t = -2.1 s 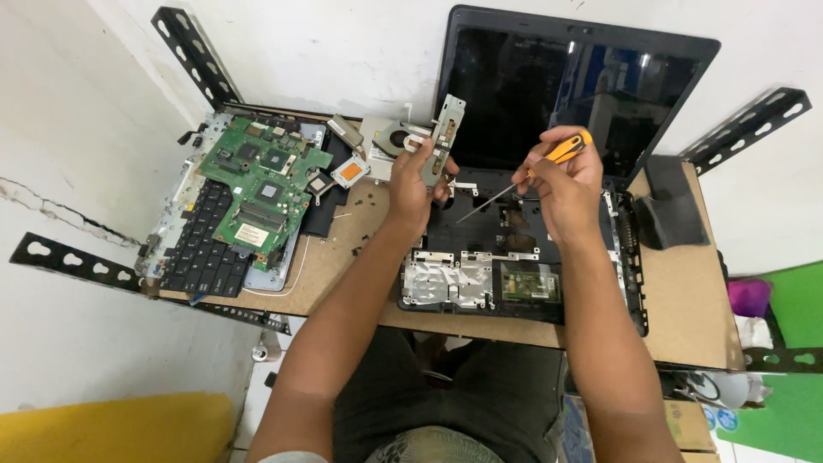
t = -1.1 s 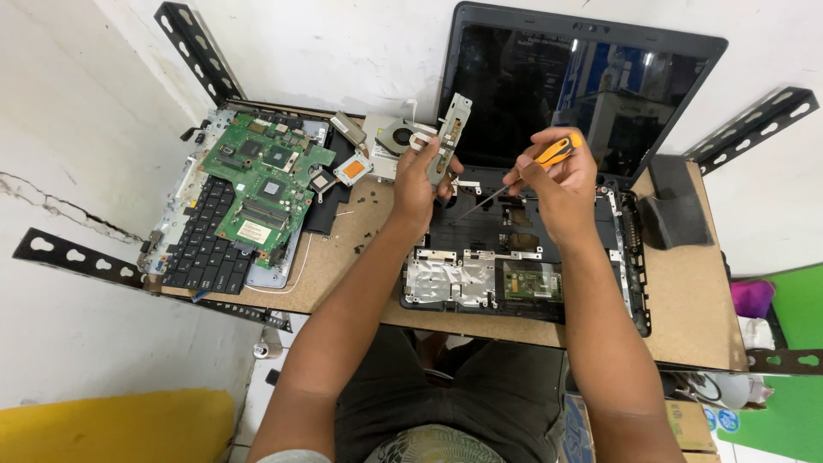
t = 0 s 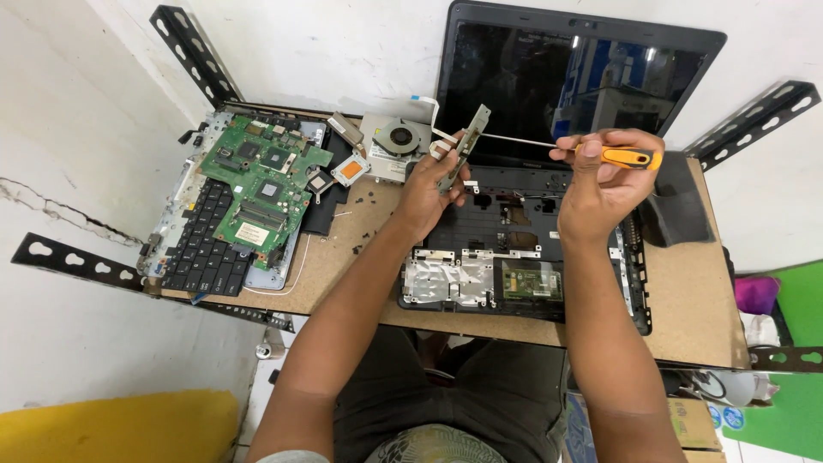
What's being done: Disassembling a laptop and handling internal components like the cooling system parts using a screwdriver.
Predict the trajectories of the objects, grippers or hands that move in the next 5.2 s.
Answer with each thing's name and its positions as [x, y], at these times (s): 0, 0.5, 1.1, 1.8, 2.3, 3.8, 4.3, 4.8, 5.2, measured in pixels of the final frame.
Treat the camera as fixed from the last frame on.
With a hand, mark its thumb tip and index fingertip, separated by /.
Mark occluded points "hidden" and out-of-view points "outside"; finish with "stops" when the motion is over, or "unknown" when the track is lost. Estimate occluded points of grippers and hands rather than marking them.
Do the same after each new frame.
orange and black screwdriver: [611, 154] [612, 156] [539, 164] [543, 163] [546, 162] [547, 162] [532, 167] stops
metal bracket with small board and ribbon cable: [464, 147] [466, 146] [486, 162] [501, 161] [504, 161] [488, 159] [485, 161] stops
left hand: [450, 153]/[462, 135] [451, 154]/[463, 135] [473, 168]/[488, 146] [491, 185]/[503, 158] [493, 186]/[504, 154] [473, 168]/[489, 152] [467, 166]/[485, 153] [477, 172]/[491, 157] [468, 168]/[486, 159]
right hand: [598, 141]/[614, 138] [601, 138]/[617, 137] [505, 160]/[516, 151] [500, 159]/[513, 148] [504, 159]/[517, 149] [512, 162]/[513, 150] [506, 164]/[506, 151] [508, 160]/[510, 165] [504, 160]/[505, 164]

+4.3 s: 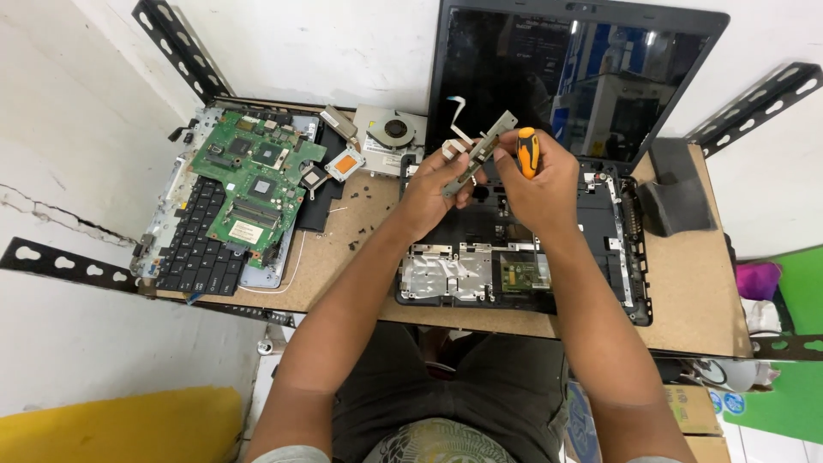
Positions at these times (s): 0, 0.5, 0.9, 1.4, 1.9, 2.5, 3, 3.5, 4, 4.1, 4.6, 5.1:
left hand: [463, 158]/[481, 144] [473, 165]/[487, 148] [464, 160]/[482, 151] [464, 157]/[479, 161] [457, 151]/[476, 144] [462, 159]/[477, 144] [460, 156]/[476, 140] [460, 152]/[478, 143] [459, 149]/[476, 148] [459, 151]/[477, 153] [465, 154]/[478, 151] [470, 159]/[484, 150]
right hand: [503, 156]/[502, 142] [504, 151]/[506, 157] [500, 151]/[501, 156] [499, 154]/[501, 155] [500, 152]/[498, 144] [502, 154]/[501, 151] [502, 152]/[503, 152] [497, 150]/[501, 151] [497, 149]/[502, 150] [495, 150]/[500, 149] [490, 149]/[504, 147] [485, 159]/[505, 146]

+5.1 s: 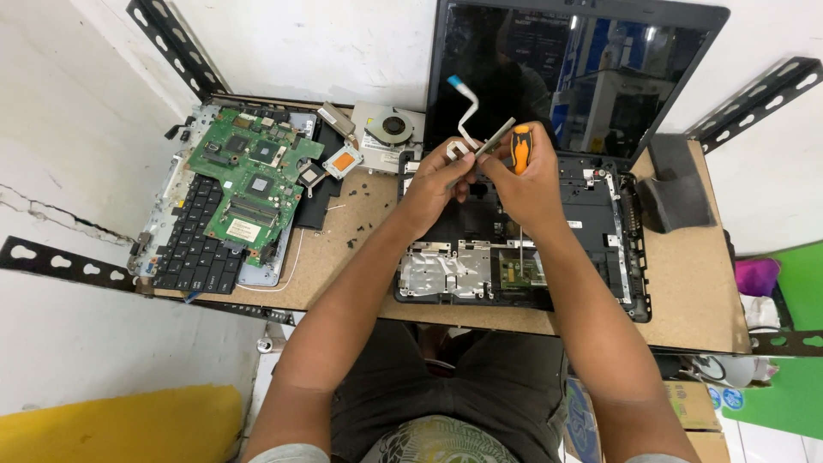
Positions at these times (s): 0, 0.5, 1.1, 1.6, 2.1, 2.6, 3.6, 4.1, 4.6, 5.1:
left hand: [469, 155]/[483, 147] [472, 160]/[483, 147] [467, 155]/[480, 144] [463, 151]/[479, 138] [465, 147]/[479, 152] [464, 146]/[479, 146] [465, 147]/[476, 146] [459, 144]/[473, 147] [462, 147]/[478, 149] [453, 144]/[468, 151]
right hand: [484, 156]/[503, 142] [486, 155]/[503, 140] [490, 155]/[506, 144] [496, 147]/[507, 151] [498, 147]/[508, 144] [497, 159]/[486, 151] [474, 161]/[472, 160] [479, 172]/[478, 167] [479, 166]/[483, 178] [477, 171]/[476, 177]

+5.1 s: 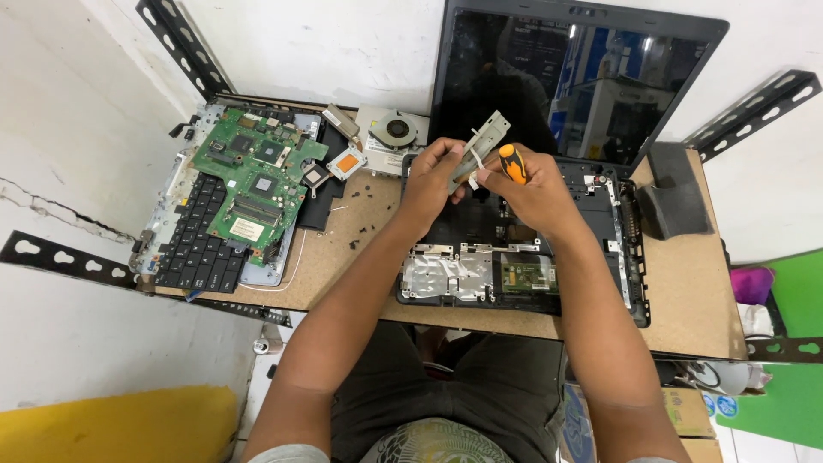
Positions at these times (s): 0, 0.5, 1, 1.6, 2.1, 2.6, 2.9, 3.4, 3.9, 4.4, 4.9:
metal bracket with small board and ribbon cable: [478, 149] [478, 152] [472, 147] [463, 142] [464, 143] [467, 140] [465, 141] [464, 141] [465, 141] [471, 144] [476, 150]
left hand: [458, 149]/[473, 156] [454, 149]/[467, 167] [449, 146]/[462, 160] [440, 140]/[455, 148] [441, 140]/[456, 149] [442, 139]/[458, 143] [440, 140]/[460, 139] [447, 141]/[459, 140] [459, 159]/[462, 140] [464, 161]/[468, 147] [470, 162]/[476, 147]
right hand: [481, 175]/[480, 182] [481, 182]/[480, 187] [494, 179]/[487, 175] [488, 176]/[480, 170] [479, 170]/[481, 179] [478, 178]/[481, 179] [483, 185]/[483, 183] [491, 166]/[492, 163] [489, 171]/[485, 168] [474, 174]/[480, 158] [488, 165]/[486, 165]

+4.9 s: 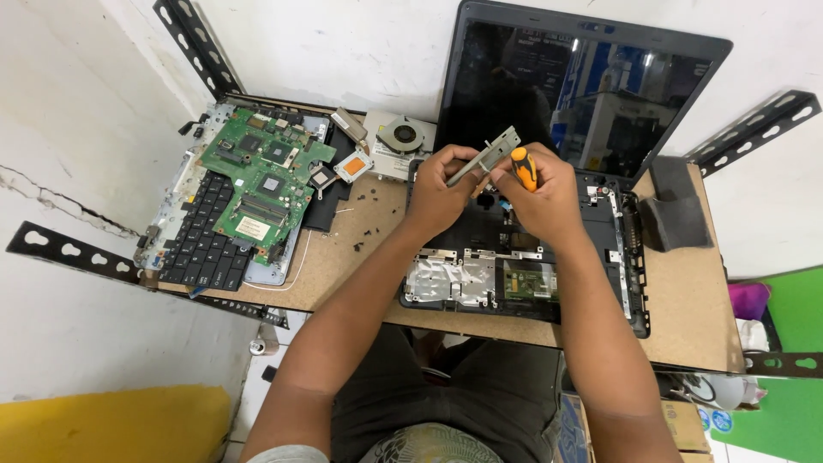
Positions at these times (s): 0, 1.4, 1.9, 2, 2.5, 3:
metal bracket with small board and ribbon cable: [485, 157] [487, 162] [482, 156] [478, 154] [455, 137] [435, 129]
left hand: [478, 169]/[484, 154] [478, 174]/[487, 160] [475, 170]/[476, 158] [470, 167]/[472, 154] [453, 153]/[453, 143] [437, 149]/[433, 136]
right hand: [496, 172]/[494, 172] [503, 163]/[507, 169] [498, 174]/[504, 176] [494, 178]/[499, 177] [508, 164]/[513, 149] [510, 200]/[508, 183]

